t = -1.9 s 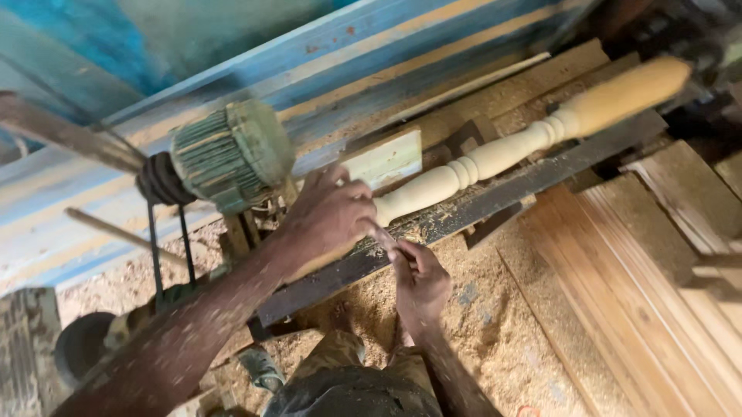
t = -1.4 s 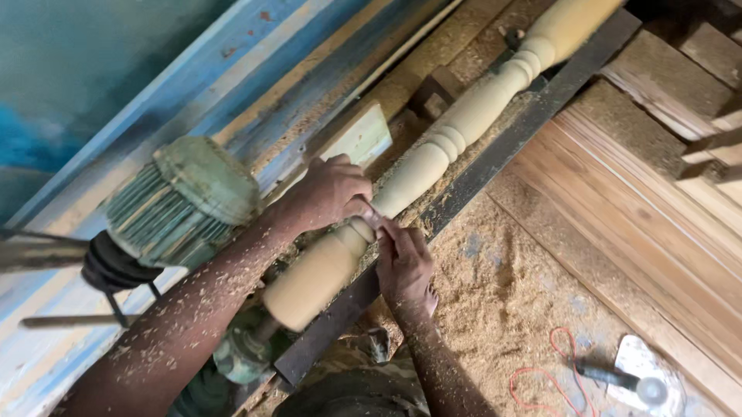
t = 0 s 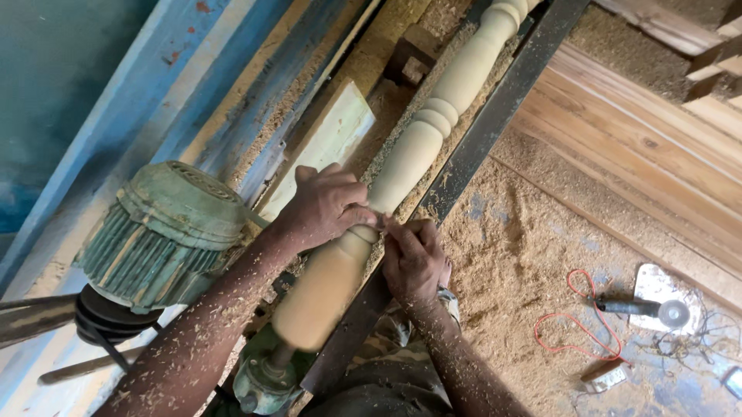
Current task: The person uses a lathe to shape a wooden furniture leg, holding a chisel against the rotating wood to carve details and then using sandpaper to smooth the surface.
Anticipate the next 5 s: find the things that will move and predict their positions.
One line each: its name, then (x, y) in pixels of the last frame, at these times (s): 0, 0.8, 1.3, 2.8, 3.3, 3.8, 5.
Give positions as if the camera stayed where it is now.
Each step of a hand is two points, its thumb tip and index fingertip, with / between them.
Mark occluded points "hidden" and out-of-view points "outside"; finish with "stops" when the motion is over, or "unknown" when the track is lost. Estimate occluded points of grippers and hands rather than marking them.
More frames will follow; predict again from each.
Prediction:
flat metal chisel blade: (380, 220) (377, 225) (374, 229) (450, 262) (432, 251) (428, 253) (432, 257)
left hand: (376, 223)/(361, 210) (372, 224)/(362, 215) (369, 230)/(358, 218) (387, 252)/(401, 246) (399, 253)/(397, 237) (404, 251)/(400, 244) (412, 258)/(399, 258)
right hand: (386, 234)/(387, 226) (386, 234)/(385, 219) (381, 235)/(381, 221) (433, 252)/(411, 251) (398, 229)/(385, 239) (395, 236)/(385, 243) (405, 247)/(393, 248)

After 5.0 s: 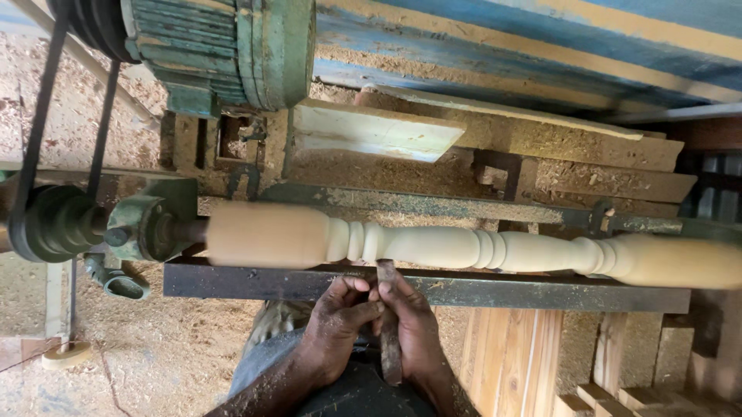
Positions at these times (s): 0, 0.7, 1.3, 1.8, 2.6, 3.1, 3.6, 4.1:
right hand: (382, 288)/(373, 275) (390, 286)/(380, 283) (390, 286)/(379, 286) (386, 286)/(373, 284) (387, 287)/(374, 278) (399, 285)/(389, 279) (388, 282)/(377, 282) (398, 282)/(388, 274)

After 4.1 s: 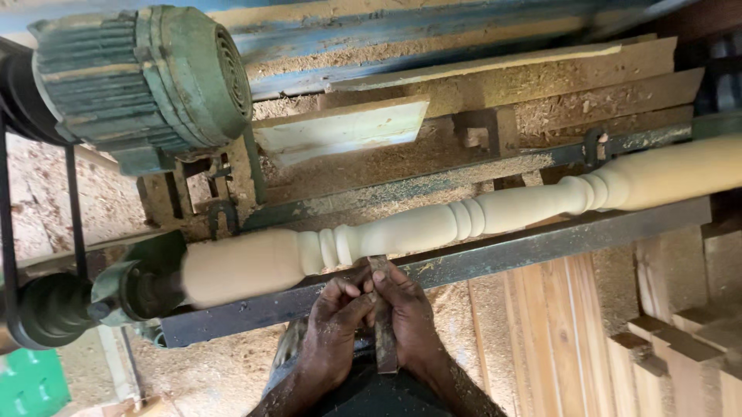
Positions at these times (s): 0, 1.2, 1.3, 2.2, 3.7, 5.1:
flat metal chisel blade: (384, 315) (401, 332) (400, 320) (381, 235) (371, 251) (390, 236)
left hand: (370, 300)/(361, 298) (384, 283)/(385, 275) (376, 277)/(378, 270) (381, 220)/(380, 207) (369, 237)/(368, 215) (382, 217)/(379, 195)
right hand: (377, 275)/(366, 270) (392, 324)/(371, 317) (412, 309)/(379, 326) (380, 244)/(387, 242) (370, 278)/(371, 255) (388, 263)/(393, 247)

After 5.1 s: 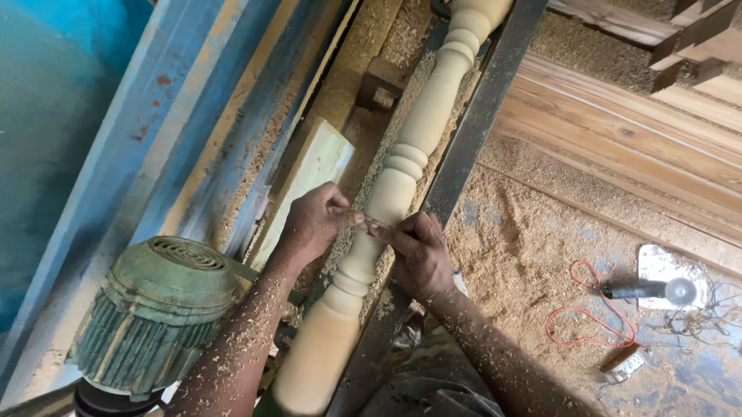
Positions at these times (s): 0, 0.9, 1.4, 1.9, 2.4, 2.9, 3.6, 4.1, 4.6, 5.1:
flat metal chisel blade: (373, 222) (378, 206) (371, 212) (361, 233) (359, 234) (360, 222) (377, 203) (387, 183) (396, 191) (389, 204)
left hand: (360, 218)/(343, 210) (367, 202)/(350, 194) (360, 204)/(345, 200) (345, 228)/(334, 223) (344, 225)/(332, 222) (346, 217)/(334, 213) (360, 192)/(344, 192) (359, 131)/(348, 134) (366, 193)/(384, 187) (356, 213)/(374, 197)
right hand: (389, 239)/(374, 228) (397, 229)/(379, 209) (390, 226)/(377, 217) (384, 254)/(363, 238) (377, 263)/(356, 240) (384, 255)/(361, 227) (393, 219)/(381, 195) (432, 189)/(425, 189) (426, 215)/(414, 194) (414, 225)/(402, 197)

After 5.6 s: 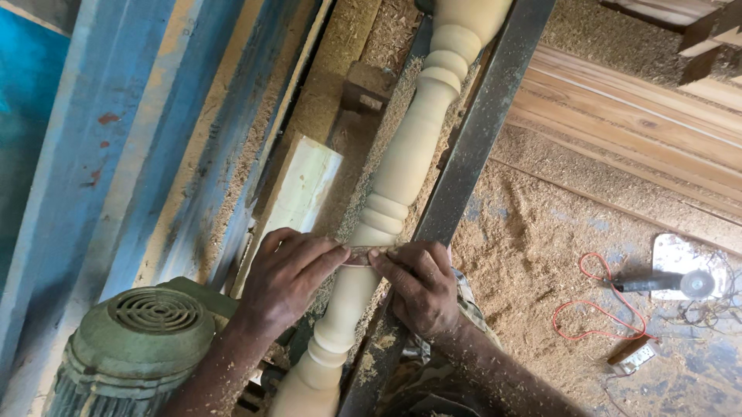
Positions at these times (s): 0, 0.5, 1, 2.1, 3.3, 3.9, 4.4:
flat metal chisel blade: (359, 256) (372, 236) (360, 252) (368, 235) (358, 255) (347, 278) (355, 252)
left hand: (334, 259)/(344, 251) (346, 240)/(357, 227) (335, 262)/(345, 245) (349, 230)/(357, 221) (336, 262)/(342, 249) (320, 281)/(334, 270) (328, 251)/(341, 240)
right hand: (394, 271)/(376, 251) (398, 251)/(388, 231) (394, 265)/(375, 248) (391, 250)/(383, 233) (388, 266)/(372, 252) (383, 299)/(360, 279) (382, 268)/(371, 250)

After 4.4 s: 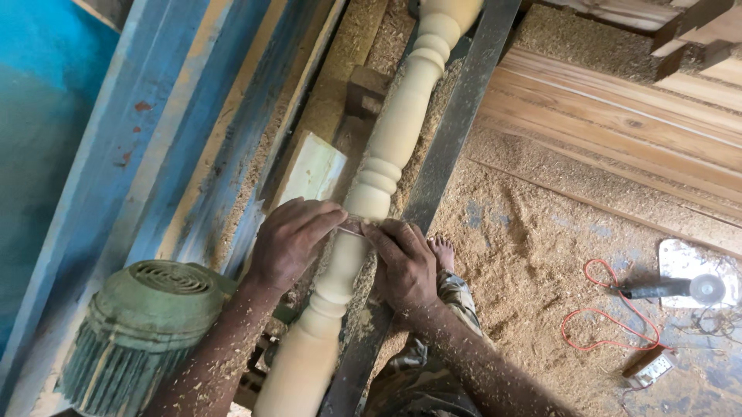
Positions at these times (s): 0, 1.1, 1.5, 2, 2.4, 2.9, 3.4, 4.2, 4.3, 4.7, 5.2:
flat metal chisel blade: (352, 226) (346, 243) (336, 261) (347, 269) (355, 279) (366, 274) (356, 284) (359, 270) (358, 271) (356, 279) (359, 261)
left hand: (328, 226)/(340, 213) (317, 252)/(332, 232) (306, 266)/(325, 257) (322, 267)/(325, 258) (350, 270)/(334, 269) (360, 271)/(353, 262) (348, 284)/(339, 281) (344, 272)/(329, 277) (345, 280)/(328, 283) (347, 284)/(330, 284) (352, 265)/(333, 271)
right hand: (378, 242)/(367, 223) (377, 269)/(359, 241) (365, 283)/(348, 264) (365, 274)/(355, 262) (361, 275)/(368, 281) (373, 276)/(379, 281) (363, 288)/(369, 295) (367, 259)/(383, 261) (365, 264)/(383, 263) (362, 276)/(381, 274) (372, 249)/(390, 255)

